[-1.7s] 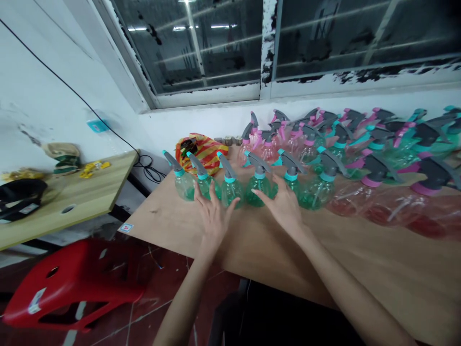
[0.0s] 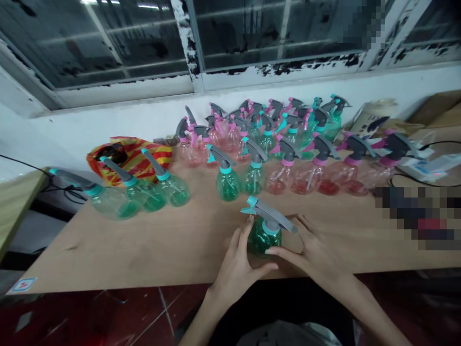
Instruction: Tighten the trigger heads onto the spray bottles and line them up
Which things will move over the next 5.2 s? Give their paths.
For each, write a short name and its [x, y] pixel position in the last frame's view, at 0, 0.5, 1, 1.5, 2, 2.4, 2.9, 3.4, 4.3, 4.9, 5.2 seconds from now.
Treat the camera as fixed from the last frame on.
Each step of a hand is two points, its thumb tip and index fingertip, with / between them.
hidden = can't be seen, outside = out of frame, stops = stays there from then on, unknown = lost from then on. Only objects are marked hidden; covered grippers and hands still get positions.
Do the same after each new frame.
green spray bottle with grey trigger head: [267, 232] [285, 235] [278, 230] [277, 231] [278, 232] [272, 228] [265, 226] [267, 228] stops
left hand: [276, 266]/[253, 218] [290, 269]/[275, 223] [241, 236]/[231, 216] stops
right hand: [270, 248]/[275, 229] [274, 227]/[270, 212] [266, 218]/[261, 212] [264, 216]/[268, 223] [266, 223]/[262, 209] [259, 220]/[257, 203] [250, 218]/[249, 206] [257, 219]/[254, 210] [254, 219]/[252, 205] [254, 223]/[252, 207] [253, 227]/[251, 207]

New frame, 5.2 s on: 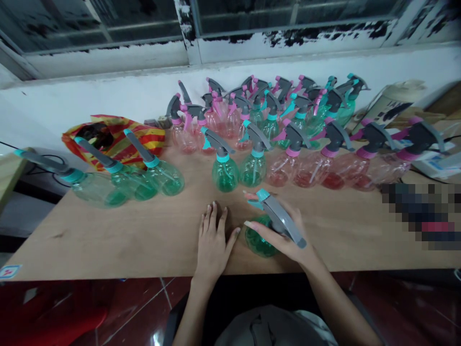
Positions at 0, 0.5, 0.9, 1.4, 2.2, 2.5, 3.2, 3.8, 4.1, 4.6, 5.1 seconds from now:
green spray bottle with grey trigger head: [267, 227] [265, 227] [266, 227] [266, 226] [259, 223] [262, 224] [210, 200] [197, 170] [193, 168] stops
green spray bottle with grey trigger head: [225, 167] [225, 167] [225, 167] [225, 167] [225, 167] [225, 167] [225, 167] [225, 167] [225, 167] [225, 167] [226, 183]
left hand: [236, 228]/[227, 209] [236, 228]/[226, 209] [236, 229]/[227, 209] [237, 229]/[227, 209] [235, 229]/[227, 209] [231, 227]/[226, 209] [170, 238]/[169, 226] [180, 231]/[181, 221] [187, 228]/[186, 219] [199, 225]/[198, 214] [209, 229]/[204, 215]
right hand: [249, 224]/[249, 202] [250, 213]/[253, 212] [250, 221]/[248, 199] [249, 220]/[248, 207] [237, 223]/[242, 196] [247, 243]/[262, 191] [196, 210]/[203, 193] [182, 171]/[194, 157] [182, 179]/[194, 159] [225, 174]/[237, 165] [217, 186]/[235, 178]

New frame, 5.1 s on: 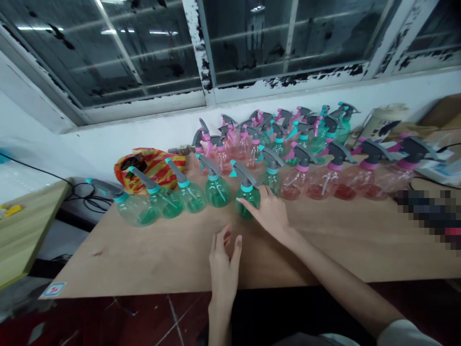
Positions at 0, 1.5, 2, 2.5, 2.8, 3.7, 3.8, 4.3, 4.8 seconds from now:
green spray bottle with grey trigger head: [248, 196] [316, 231] [312, 227] [310, 225] [310, 227] [304, 228] stops
left hand: [237, 238]/[231, 227] [298, 261]/[278, 224] [272, 245]/[260, 224] stops
right hand: [241, 199]/[255, 192] [302, 218]/[295, 205] [296, 220]/[294, 204] [296, 218]/[290, 206] [296, 221]/[290, 203] [290, 218]/[283, 202] [289, 217]/[284, 204] [289, 216]/[283, 209] [289, 218]/[289, 198]

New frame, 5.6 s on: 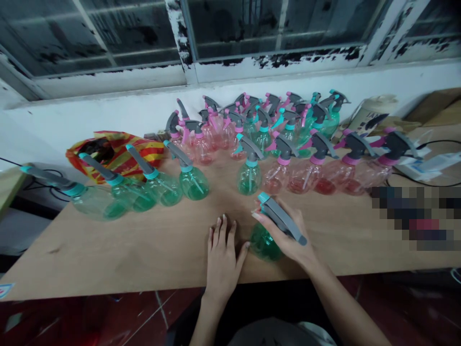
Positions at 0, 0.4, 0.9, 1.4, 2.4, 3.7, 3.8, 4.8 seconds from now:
left hand: [245, 243]/[236, 221] [244, 242]/[236, 222] [244, 242]/[236, 222] [244, 242]/[236, 222] [245, 243]/[236, 222] [241, 241]/[236, 223] [241, 241]/[236, 222] [231, 240]/[235, 222]
right hand: [255, 216]/[256, 215] [257, 220]/[253, 205] [257, 218]/[253, 202] [255, 217]/[256, 211] [257, 222]/[251, 201] [255, 221]/[253, 202] [256, 221]/[253, 201] [249, 215]/[250, 215]

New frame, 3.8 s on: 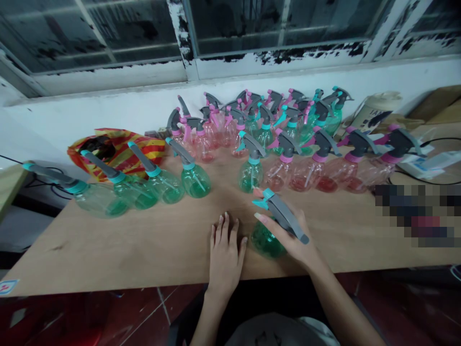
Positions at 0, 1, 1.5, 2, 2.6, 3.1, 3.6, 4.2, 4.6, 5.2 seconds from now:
green spray bottle with grey trigger head: [273, 228] [267, 227] [269, 227] [273, 233] [254, 217] [227, 181] [224, 173] stops
green spray bottle with grey trigger head: [252, 169] [252, 169] [252, 169] [252, 169] [252, 169] [252, 169] [252, 169] [252, 169] [262, 199] [296, 239]
left hand: [242, 238]/[238, 219] [233, 237]/[237, 220] [233, 237]/[237, 221] [234, 237]/[238, 222] [218, 237]/[217, 226] [216, 236]/[215, 226] [215, 235]/[214, 225] [217, 238]/[215, 228] [249, 235]/[237, 216] [295, 266]/[272, 228]
right hand: [258, 218]/[255, 198] [251, 212]/[253, 212] [252, 231]/[254, 192] [268, 252]/[275, 206] [251, 234]/[261, 213] [220, 191]/[232, 176] [223, 184]/[231, 165] [245, 171]/[260, 161] [253, 204]/[271, 198] [289, 239]/[294, 205]

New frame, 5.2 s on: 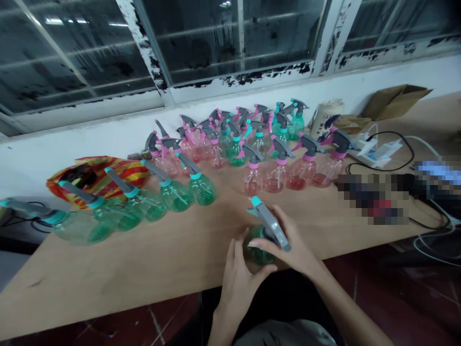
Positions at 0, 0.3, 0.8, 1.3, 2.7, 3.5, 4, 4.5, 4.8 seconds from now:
green spray bottle with grey trigger head: [264, 238] [270, 236] [266, 226] [264, 226] [257, 223] [256, 221] [256, 222] [256, 228] [256, 226]
left hand: [270, 265]/[248, 232] [277, 269]/[254, 229] [239, 240]/[228, 221] stops
right hand: [252, 239]/[256, 208] [259, 222]/[255, 211] [253, 217]/[252, 209] [254, 219]/[251, 205] [248, 210]/[250, 212] [248, 216]/[243, 201] [248, 216]/[244, 203] [245, 219]/[241, 218] [245, 221]/[244, 201]

